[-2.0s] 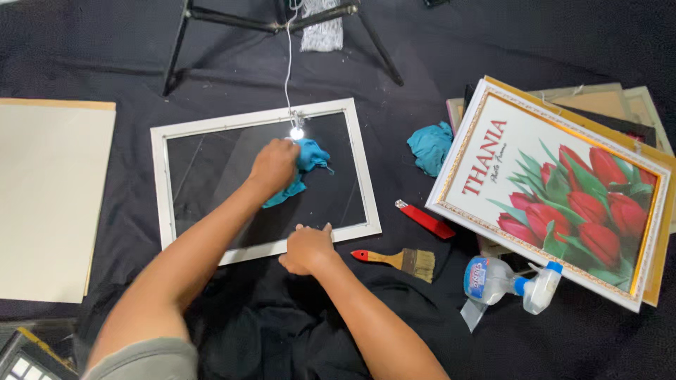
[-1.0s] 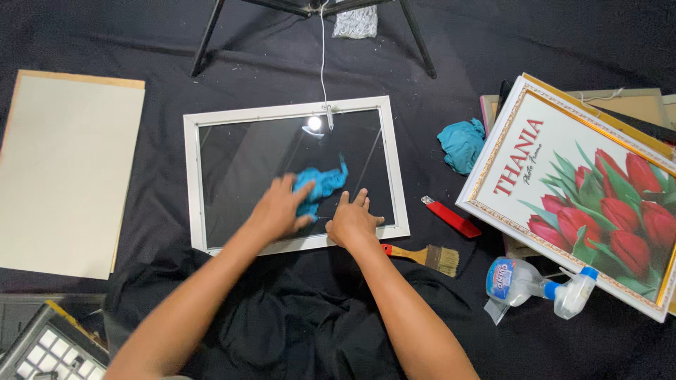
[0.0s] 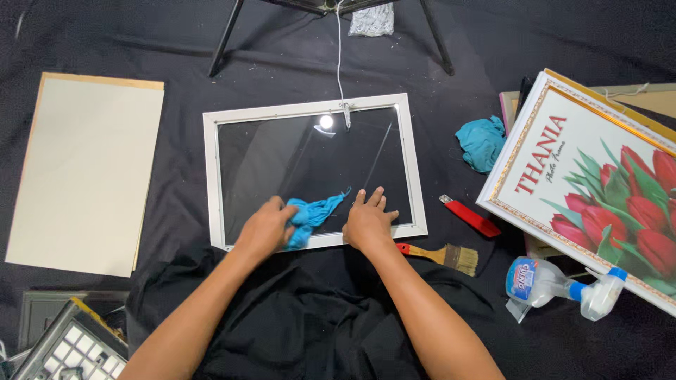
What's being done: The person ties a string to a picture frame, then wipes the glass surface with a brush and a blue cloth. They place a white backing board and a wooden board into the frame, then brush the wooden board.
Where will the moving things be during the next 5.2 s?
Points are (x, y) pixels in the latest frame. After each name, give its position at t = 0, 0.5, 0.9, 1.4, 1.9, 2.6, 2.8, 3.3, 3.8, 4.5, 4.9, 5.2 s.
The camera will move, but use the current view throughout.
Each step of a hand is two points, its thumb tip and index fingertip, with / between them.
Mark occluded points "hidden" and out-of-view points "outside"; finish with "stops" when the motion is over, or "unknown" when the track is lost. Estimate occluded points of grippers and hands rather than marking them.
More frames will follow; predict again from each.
blue cloth: (308, 216) (275, 144) (260, 212) (315, 164) (235, 161) (170, 197) stops
paintbrush with red-tipped handle: (441, 255) (441, 255) (441, 255) (441, 255) (441, 255) (443, 248) (447, 247) (432, 243) (363, 206) (211, 222) (217, 175) (218, 159)
white picture frame with glass: (314, 171) (314, 171) (314, 171) (314, 171) (314, 171) (314, 171) (308, 173) (305, 168) (309, 168) (314, 169) (324, 168) (328, 167)
left hand: (292, 225)/(298, 206) (262, 149)/(263, 137) (245, 215)/(244, 197) (308, 168)/(304, 161) (211, 159)/(209, 159) (181, 184)/(140, 194) (199, 181)/(159, 175) (222, 175)/(194, 167) (234, 169)/(206, 161) (229, 164)/(215, 163) (243, 167)/(231, 166) (248, 169)/(236, 167)
right hand: (348, 231)/(366, 191) (347, 229)/(367, 190) (346, 229)/(364, 189) (341, 226)/(358, 191) (338, 214)/(353, 181) (395, 228)/(399, 219) (396, 217)/(417, 211) (402, 202)/(402, 195) (345, 187)/(354, 173) (249, 193)/(265, 189) (264, 147)/(271, 158) (263, 122)/(270, 134)

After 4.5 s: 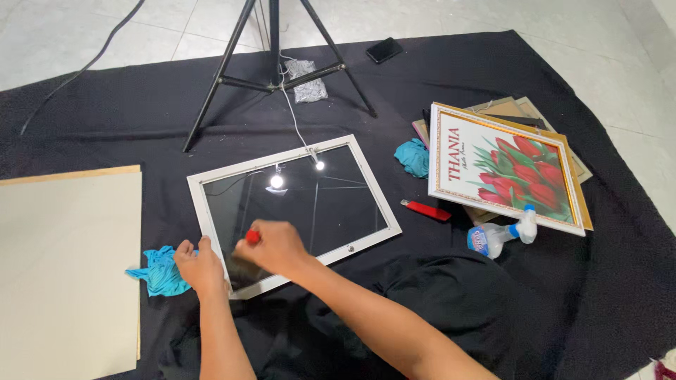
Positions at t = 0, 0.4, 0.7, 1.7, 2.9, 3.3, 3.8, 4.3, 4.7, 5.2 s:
paintbrush with red-tipped handle: (245, 255) (230, 223) (226, 211) (329, 170) (384, 197) (360, 211) (275, 255) (369, 201) (317, 240) (372, 190)
left hand: (204, 234)/(185, 239) (219, 234)/(204, 237) (225, 234)/(209, 238) (217, 237)/(201, 239) (213, 228)/(187, 230) (215, 237)/(183, 244) (197, 221)/(197, 223) (216, 224)/(202, 226) (201, 227)/(189, 223) (217, 227)/(201, 229)
right hand: (241, 249)/(253, 242) (242, 206)/(250, 215) (236, 185)/(244, 194) (337, 156)/(341, 161) (375, 190)/(381, 194) (350, 206)/(351, 207) (278, 236)/(278, 241) (364, 195)/(367, 196) (317, 241)/(312, 234) (369, 195)/(373, 196)

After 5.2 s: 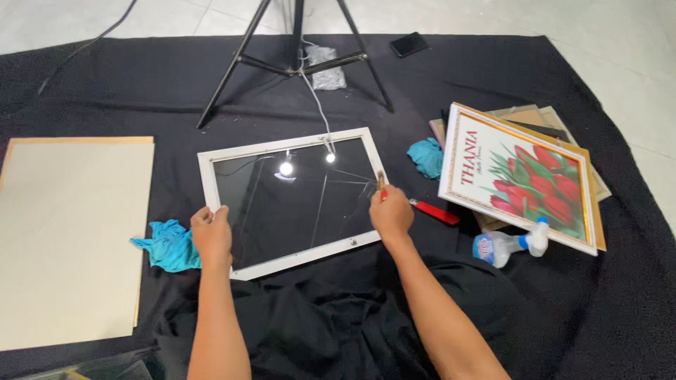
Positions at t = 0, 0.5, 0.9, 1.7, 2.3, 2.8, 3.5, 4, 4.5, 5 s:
paintbrush with red-tipped handle: (381, 185) (294, 200) (260, 196) (239, 187) (368, 192) (335, 220) (250, 239) (352, 208) (238, 201) (308, 171)
white picture frame with glass: (296, 201) (300, 203) (296, 206) (300, 209) (303, 204) (310, 199) stops
left hand: (223, 207)/(207, 207) (223, 219)/(199, 219) (224, 217)/(196, 220) (226, 223)/(201, 226) (235, 221)/(207, 218) (321, 257)/(290, 220) (257, 239)/(237, 229) (370, 210)/(356, 193) (249, 203)/(228, 183) (318, 170)/(309, 155)
right hand: (378, 190)/(382, 192) (302, 201)/(300, 201) (265, 211)/(260, 197) (247, 199)/(245, 189) (376, 197)/(374, 190) (341, 224)/(338, 218) (322, 228)/(323, 208) (410, 165)/(399, 165) (359, 172)/(351, 173) (353, 188)/(356, 183)

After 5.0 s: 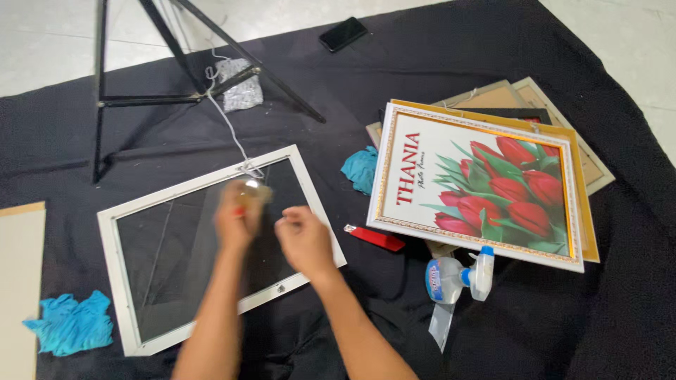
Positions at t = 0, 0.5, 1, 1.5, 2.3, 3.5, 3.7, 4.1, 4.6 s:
paintbrush with red-tipped handle: (246, 201) (256, 193) (308, 176) (201, 236) (120, 331) (105, 341) stops
white backing board: (17, 301) (17, 301) (17, 301) (17, 301) (17, 301) (15, 296) (14, 296) outside outside
left hand: (255, 198)/(242, 184) (271, 201)/(247, 185) (317, 187)/(314, 171) (212, 234)/(200, 237) (139, 320)/(123, 319) (53, 352)/outside (67, 348)/outside (4, 378)/outside outside
right hand: (280, 221)/(288, 212) (257, 304)/(266, 288) (257, 293)/(261, 281) (264, 267)/(273, 249) (299, 248)/(304, 231) (305, 258)/(310, 247) (305, 259)/(309, 247) (303, 257)/(307, 245) (297, 251)/(301, 238)

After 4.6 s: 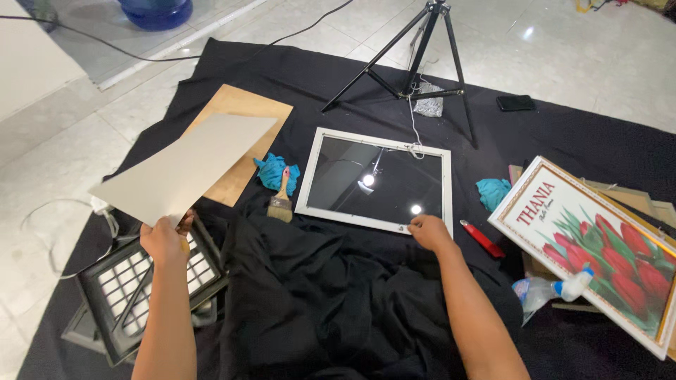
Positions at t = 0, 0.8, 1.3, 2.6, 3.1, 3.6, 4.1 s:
white backing board: (188, 164) (288, 129) (360, 159) (380, 190) (374, 189) (372, 186) (380, 186)
left hand: (165, 213)/(162, 203) (201, 148)/(212, 137) (284, 175)/(289, 164) (307, 201)/(304, 186) (305, 205)/(288, 192) (304, 205)/(286, 188) (313, 202)/(296, 188)
right hand: (405, 224)/(409, 220) (404, 169)/(404, 172) (436, 194)/(438, 197) (441, 235)/(451, 230) (440, 237)/(455, 229) (440, 242)/(455, 233) (449, 241)/(458, 237)

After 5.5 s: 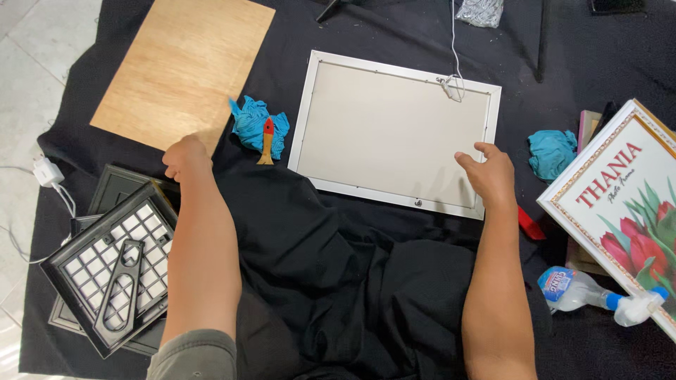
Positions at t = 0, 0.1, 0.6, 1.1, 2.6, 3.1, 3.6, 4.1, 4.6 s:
wooden board: (187, 70) (180, 68) (198, 65) (389, 93) (384, 91) (364, 149) (366, 152) (371, 146) (380, 142)
left hand: (194, 130)/(180, 156) (185, 128)/(170, 147) (156, 137)/(156, 136) (268, 110)/(271, 83) (271, 98)/(266, 90) (281, 129)/(273, 134) (285, 129)/(276, 129) (292, 125)/(276, 118) (304, 127)/(297, 115)
right hand: (458, 156)/(479, 146) (457, 156)/(477, 146) (464, 140)/(478, 131) (507, 135)/(506, 118) (493, 135)/(505, 125) (446, 167)/(468, 160) (446, 173)/(465, 166) (448, 161)/(468, 163) (458, 158)/(471, 168)

